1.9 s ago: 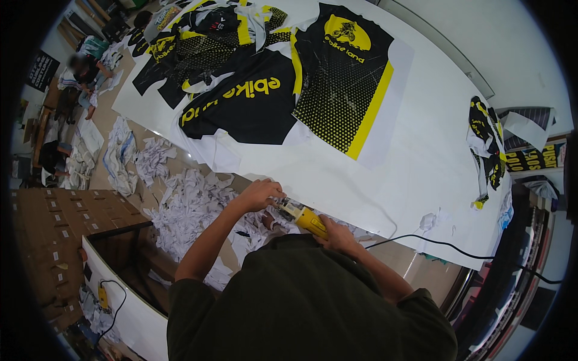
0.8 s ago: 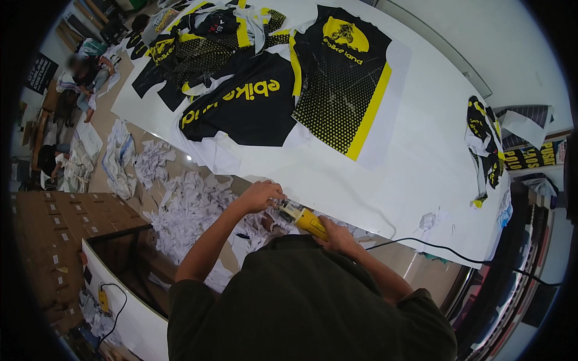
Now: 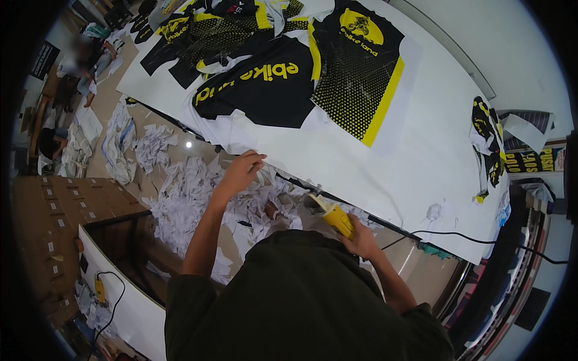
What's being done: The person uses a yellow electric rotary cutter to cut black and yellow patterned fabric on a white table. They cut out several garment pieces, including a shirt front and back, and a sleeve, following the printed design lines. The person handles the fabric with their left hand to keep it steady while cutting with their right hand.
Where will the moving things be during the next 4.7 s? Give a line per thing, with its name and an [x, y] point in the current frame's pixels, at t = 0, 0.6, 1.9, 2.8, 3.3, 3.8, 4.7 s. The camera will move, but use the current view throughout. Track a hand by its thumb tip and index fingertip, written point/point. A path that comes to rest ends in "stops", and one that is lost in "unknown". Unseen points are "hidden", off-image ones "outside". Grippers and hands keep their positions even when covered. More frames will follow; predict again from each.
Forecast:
yellow electric rotary cutter: [334, 216] [371, 204] [373, 170] [395, 120] [404, 96] [410, 77] [410, 129]
black and yellow shirt panel with bike logo: [357, 70] [357, 70] [360, 65] [359, 62] [358, 60] [357, 58] [342, 72]
left hand: [262, 167]/[267, 158] [304, 129]/[306, 119] [343, 138]/[349, 105] [343, 141]/[347, 107] unknown
right hand: [340, 236]/[350, 214] [365, 224]/[383, 212] [359, 183]/[379, 184] [386, 133]/[399, 135] [396, 107]/[407, 111] [404, 86]/[414, 90] [410, 144]/[420, 136]

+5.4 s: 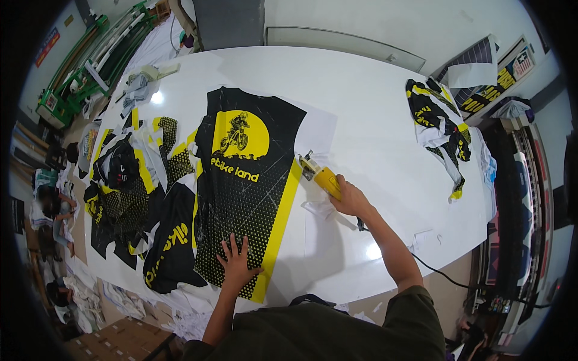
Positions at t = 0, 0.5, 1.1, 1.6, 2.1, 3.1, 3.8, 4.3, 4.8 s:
yellow electric rotary cutter: [323, 177] [321, 175] [312, 167] [311, 151] [314, 135] [364, 173] [333, 298] [334, 283] [336, 277]
black and yellow shirt panel with bike logo: [241, 191] [243, 191] [245, 190] [246, 188] [248, 185] [246, 186] [249, 218] [252, 220] hidden
right hand: [333, 198]/[339, 179] [330, 196]/[337, 178] [316, 188]/[327, 175] [306, 170]/[323, 162] [304, 149]/[325, 145] [350, 186]/[366, 184] [328, 315]/[345, 305] [325, 301]/[344, 292] [328, 295]/[347, 286]

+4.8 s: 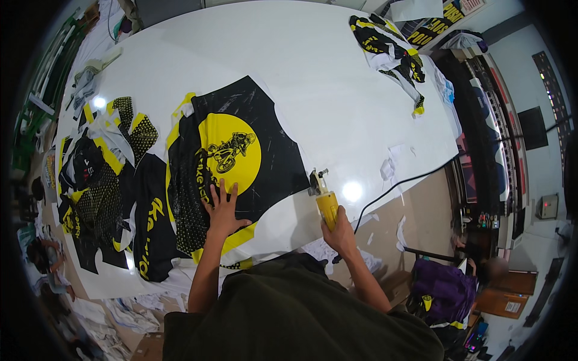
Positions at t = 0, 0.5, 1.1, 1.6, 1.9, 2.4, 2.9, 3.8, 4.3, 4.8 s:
yellow electric rotary cutter: [326, 201] [320, 178] [312, 148] [319, 171] [317, 166] [305, 156] [296, 139] [302, 133] [293, 118] [280, 98]
right hand: [324, 222]/[339, 208] [320, 199]/[334, 187] [314, 171]/[326, 158] [329, 190]/[335, 175] [326, 184]/[331, 168] [312, 176]/[321, 160] [296, 159]/[310, 147] [303, 152]/[316, 138] [297, 137]/[309, 123] [286, 116]/[295, 101]

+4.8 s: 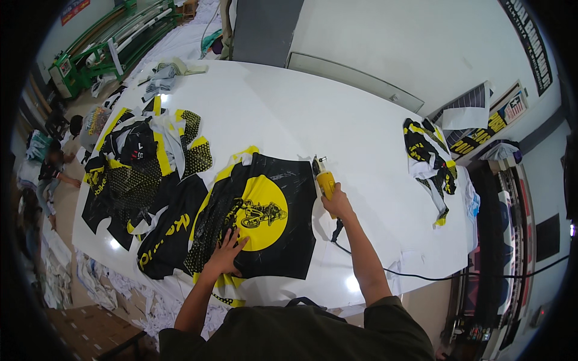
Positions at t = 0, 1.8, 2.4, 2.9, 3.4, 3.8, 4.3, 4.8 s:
yellow electric rotary cutter: [325, 180] [364, 254] [358, 268] [382, 242] [343, 234] [323, 254] [308, 255] [295, 237]
black and yellow shirt panel with bike logo: [247, 218] [143, 196] [134, 180] stops
black sleeve piece with yellow lettering: [173, 228] [173, 228] [219, 235] [281, 241] [247, 211] [218, 235] stops
left hand: [237, 278]/[248, 239] [98, 178]/[89, 174] [264, 249]/[262, 233] [290, 231]/[272, 215] [257, 241]/[233, 210] [238, 274]/[208, 240] [240, 274]/[208, 241] [243, 274]/[210, 241]
right hand: [324, 198]/[336, 187] [361, 262]/[364, 262] [355, 274]/[357, 274] [378, 252]/[383, 249] [345, 250]/[352, 237] [332, 269]/[337, 251] [314, 271]/[321, 254] [300, 255]/[308, 238]

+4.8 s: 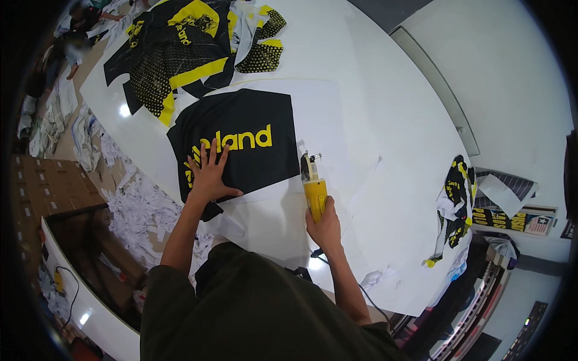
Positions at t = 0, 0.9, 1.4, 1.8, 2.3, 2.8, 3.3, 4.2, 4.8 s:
yellow electric rotary cutter: [314, 190] [308, 127] [303, 96] [336, 114] [347, 273] [343, 267] [322, 229] [328, 257] [327, 250]
black sleeve piece with yellow lettering: [234, 144] [234, 144] [234, 144] [228, 166] [292, 165] [303, 144] [265, 123] [267, 174] [265, 173]
right hand: [309, 211]/[326, 199] [305, 149]/[321, 140] [300, 115]/[316, 107] [330, 130]/[344, 124] [333, 282]/[345, 281] [330, 275]/[342, 275] [316, 249]/[334, 239] [325, 274]/[339, 263] [321, 267]/[338, 255]

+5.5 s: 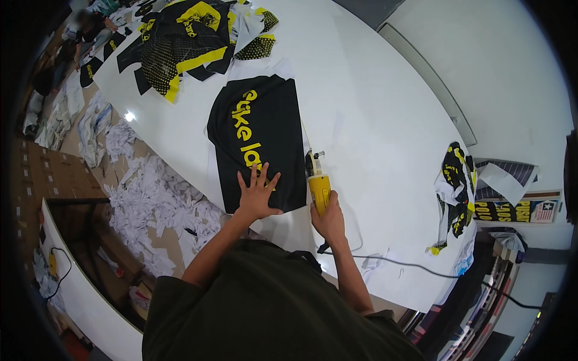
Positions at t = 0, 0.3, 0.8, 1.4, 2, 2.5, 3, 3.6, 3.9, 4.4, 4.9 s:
yellow electric rotary cutter: [319, 185] [317, 167] [315, 139] [318, 136] [354, 211] [368, 209] [349, 204] [328, 220] [328, 216] [328, 214] [328, 204]
black sleeve piece with yellow lettering: [257, 142] [258, 142] [254, 144] [249, 145] [261, 146] [303, 163] [278, 124] [262, 147] hidden hidden hidden
right hand: [314, 206]/[330, 194] [313, 189]/[330, 177] [312, 159]/[327, 150] [312, 147]/[324, 147] [348, 219]/[354, 216] [360, 218]/[370, 215] [343, 222]/[358, 216] [323, 239]/[340, 229] [321, 235]/[340, 225] [321, 233]/[340, 224] [320, 222]/[338, 214]

